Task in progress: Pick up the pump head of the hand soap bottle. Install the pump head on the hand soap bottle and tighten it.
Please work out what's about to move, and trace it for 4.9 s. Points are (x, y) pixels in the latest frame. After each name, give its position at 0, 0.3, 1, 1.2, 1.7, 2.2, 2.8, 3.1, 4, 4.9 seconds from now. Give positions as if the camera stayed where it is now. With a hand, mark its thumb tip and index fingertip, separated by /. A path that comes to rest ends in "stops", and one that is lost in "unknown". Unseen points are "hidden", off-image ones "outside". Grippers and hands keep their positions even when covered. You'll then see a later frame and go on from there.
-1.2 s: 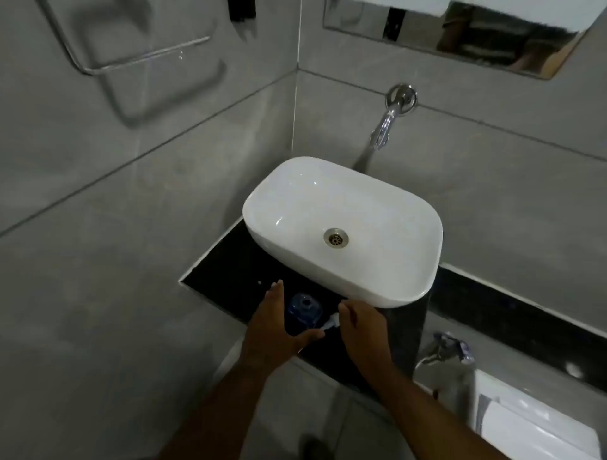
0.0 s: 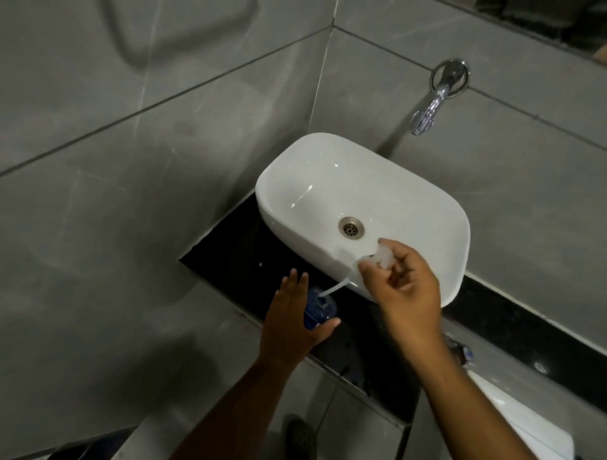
clear white pump head: (377, 259) (354, 276) (323, 297) (323, 300) (321, 298) stops
right hand: (363, 264)/(376, 244) (343, 282)/(354, 255) (316, 297)/(328, 295) (323, 306)/(315, 291) (320, 307)/(311, 300) (318, 316)/(313, 291) (311, 313)/(311, 278) (307, 307)/(327, 298) (317, 311)/(323, 300) (319, 308)/(326, 301)

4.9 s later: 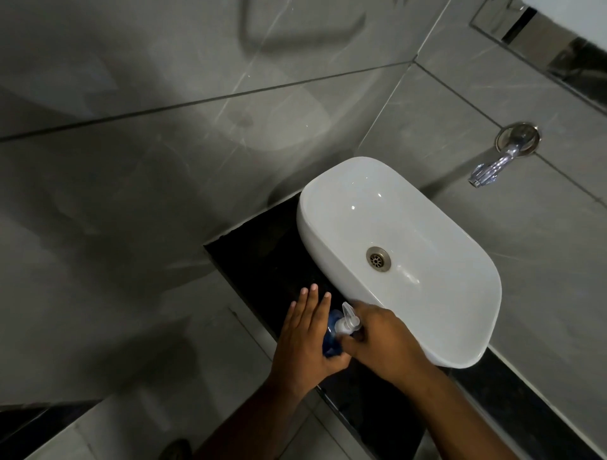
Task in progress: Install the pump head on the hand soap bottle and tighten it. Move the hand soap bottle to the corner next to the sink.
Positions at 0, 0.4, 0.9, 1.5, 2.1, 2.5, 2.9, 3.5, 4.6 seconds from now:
blue hand soap bottle: (332, 335) (332, 336) (332, 336) (332, 337) (332, 335) (335, 334) (337, 334) (336, 329) (246, 232)
clear white pump head: (347, 322) (349, 321) (348, 320) (344, 322) (346, 320) (353, 320) (351, 323) (350, 320) (255, 213)
left hand: (346, 353)/(325, 293) (353, 352)/(326, 294) (356, 353)/(327, 293) (355, 350)/(331, 293) (351, 350)/(335, 294) (358, 347)/(335, 295) (359, 349)/(335, 294) (328, 319)/(328, 305) (235, 228)/(236, 223)
right hand: (340, 335)/(348, 330) (340, 335)/(343, 332) (341, 332)/(353, 329) (336, 330)/(343, 326) (334, 325)/(343, 316) (349, 332)/(345, 314) (363, 332)/(338, 321) (333, 355)/(338, 330) (255, 230)/(261, 224)

